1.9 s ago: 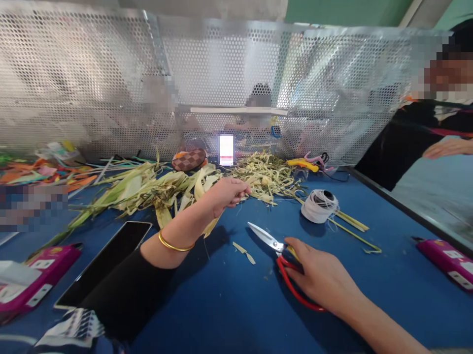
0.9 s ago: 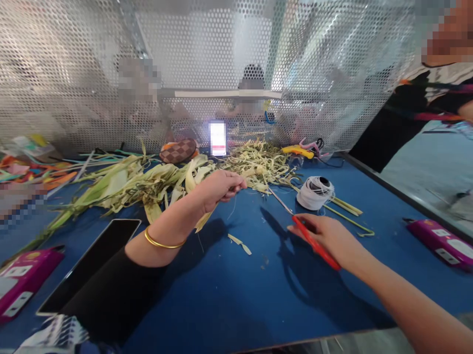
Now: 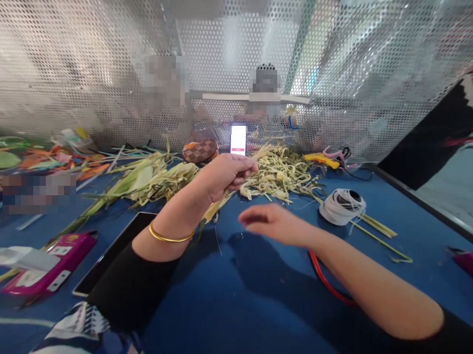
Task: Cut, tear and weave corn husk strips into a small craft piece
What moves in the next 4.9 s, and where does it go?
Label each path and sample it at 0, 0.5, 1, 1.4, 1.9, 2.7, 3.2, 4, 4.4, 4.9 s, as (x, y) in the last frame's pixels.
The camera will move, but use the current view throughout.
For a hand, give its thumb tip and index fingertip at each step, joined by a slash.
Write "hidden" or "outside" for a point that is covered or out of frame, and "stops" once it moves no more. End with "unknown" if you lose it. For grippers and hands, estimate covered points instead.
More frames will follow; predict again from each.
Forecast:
bundle of corn husk strips: (220, 202) (238, 217) (259, 229) (254, 224) (252, 223) (247, 221) (242, 221) (239, 197) (276, 199) (253, 198)
left hand: (257, 165)/(254, 173) (278, 187)/(276, 196) (303, 201)/(300, 212) (294, 200)/(292, 207) (291, 196)/(288, 201) (282, 196)/(286, 201) (278, 196)/(282, 204) (272, 186)/(272, 195) (284, 203)/(287, 213) (274, 191)/(275, 202)
right hand: (248, 226)/(240, 219) (294, 185)/(289, 183) (294, 192)/(297, 201) (295, 192)/(295, 196) (281, 204)/(279, 207) (300, 189)/(300, 196) (307, 185)/(306, 193) (286, 204)/(282, 212) (292, 197)/(297, 206) (290, 202)/(285, 212)

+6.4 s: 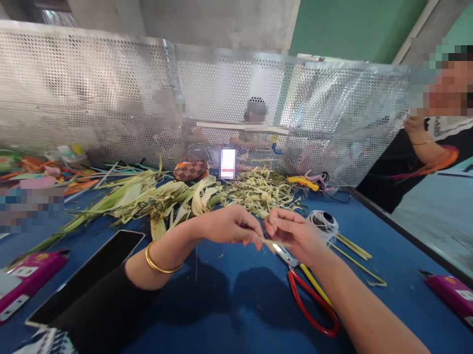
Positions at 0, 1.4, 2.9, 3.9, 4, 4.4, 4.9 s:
bundle of corn husk strips: (248, 234) (211, 236) (241, 263) (218, 285) (217, 285) (221, 296) (237, 307)
left hand: (258, 241)/(260, 251) (255, 220)/(257, 229) unknown
right hand: (269, 220)/(273, 231) (258, 227)/(259, 238) (258, 225)/(259, 232) (258, 248)/(257, 249) (254, 250)/(257, 257) (247, 243)/(250, 252) (246, 246)/(251, 253)

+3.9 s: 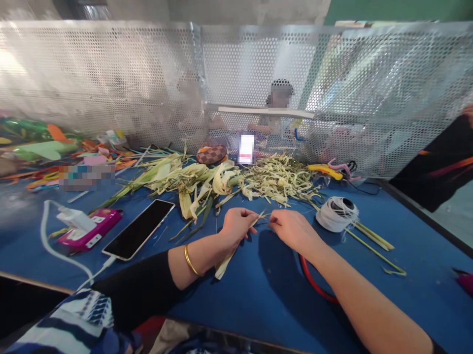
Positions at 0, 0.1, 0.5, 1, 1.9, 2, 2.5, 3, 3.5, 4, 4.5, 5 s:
bundle of corn husk strips: (234, 250) (233, 249) (236, 258) (249, 267) (243, 277) (244, 277) (241, 276) (242, 266) (246, 273) (218, 261) (228, 258) (231, 248)
left hand: (257, 215)/(259, 219) (256, 216)/(257, 220) (256, 221)/(257, 225) (255, 211)/(255, 216) (261, 230)/(260, 235) (263, 228)/(261, 235) (263, 224)/(261, 231) (261, 225)/(262, 224) (256, 226)/(259, 226) (254, 223)/(251, 226) (258, 220)/(255, 223) (243, 214)/(241, 219)
right hand: (270, 224)/(270, 225) (267, 226)/(269, 231) (261, 219)/(263, 226) (260, 220)/(264, 228) (259, 213)/(260, 221) (260, 212)/(259, 217) (264, 226)/(263, 226) (262, 228)/(264, 231) (262, 223)/(256, 218) (261, 223)/(255, 220) (257, 222)/(258, 225) (266, 229)/(267, 232)

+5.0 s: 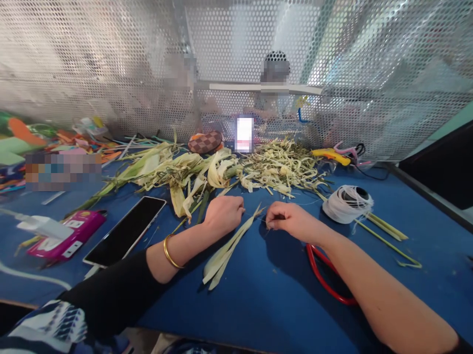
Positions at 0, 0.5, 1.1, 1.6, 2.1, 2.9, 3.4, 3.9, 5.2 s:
bundle of corn husk strips: (231, 247) (231, 246) (232, 255) (229, 258) (228, 257) (225, 260) (225, 256) (225, 257) (231, 250)
left hand: (242, 209)/(241, 213) (244, 206)/(240, 213) (255, 207)/(250, 214) (255, 207)/(252, 216) (258, 229)/(261, 227) (259, 214)/(257, 218) (259, 216)/(256, 215) (260, 219)/(257, 217) (255, 211)/(256, 214)
right hand: (269, 225)/(270, 228) (260, 213)/(262, 220) (265, 220)/(266, 225) (260, 218)/(263, 225) (257, 212)/(256, 215) (258, 218)/(260, 223) (258, 220)/(262, 226) (258, 222)/(252, 209) (257, 215)/(258, 219)

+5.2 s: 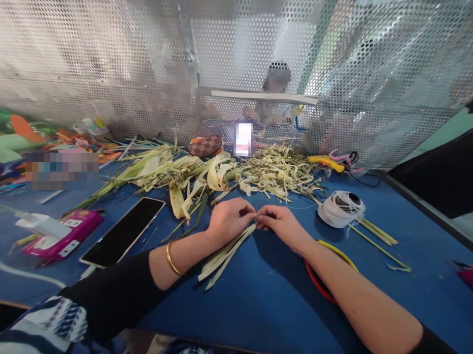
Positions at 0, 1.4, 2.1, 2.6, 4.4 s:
scissors with red and yellow handles: (312, 267) (312, 267) (312, 267) (312, 267) (310, 240)
bundle of corn husk strips: (229, 252) (226, 257) (235, 259) (254, 251) (213, 228)
left hand: (253, 214)/(254, 217) (251, 207)/(247, 210) (253, 204)/(250, 208) (272, 213)/(267, 219) (243, 192)/(234, 198)
right hand: (254, 218)/(255, 222) (256, 214)/(257, 223) (253, 212)/(255, 215) (266, 203)/(264, 207) (304, 246)/(297, 222)

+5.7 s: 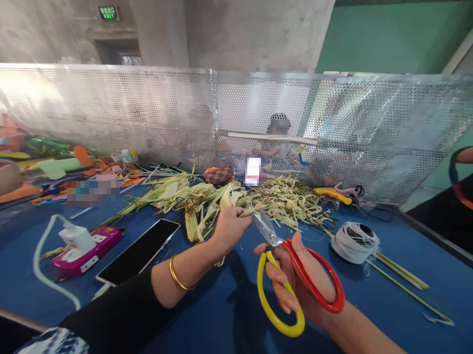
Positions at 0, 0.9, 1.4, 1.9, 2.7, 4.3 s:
scissors with red and yellow handles: (285, 258) (313, 243) (282, 276) (285, 308) stops
bundle of corn husk strips: (229, 236) (253, 215) (244, 267) (261, 257) (283, 215) (256, 234)
left hand: (256, 217)/(247, 225) (277, 195)/(269, 195) (256, 220)/(262, 224) (261, 227)/(269, 240) (285, 255)/(281, 264) (263, 231)/(264, 238)
right hand: (293, 232)/(260, 252) (296, 224)/(292, 231) (287, 276)/(275, 258) (270, 241)/(259, 237) (278, 229)/(279, 242) (270, 266)/(257, 268)

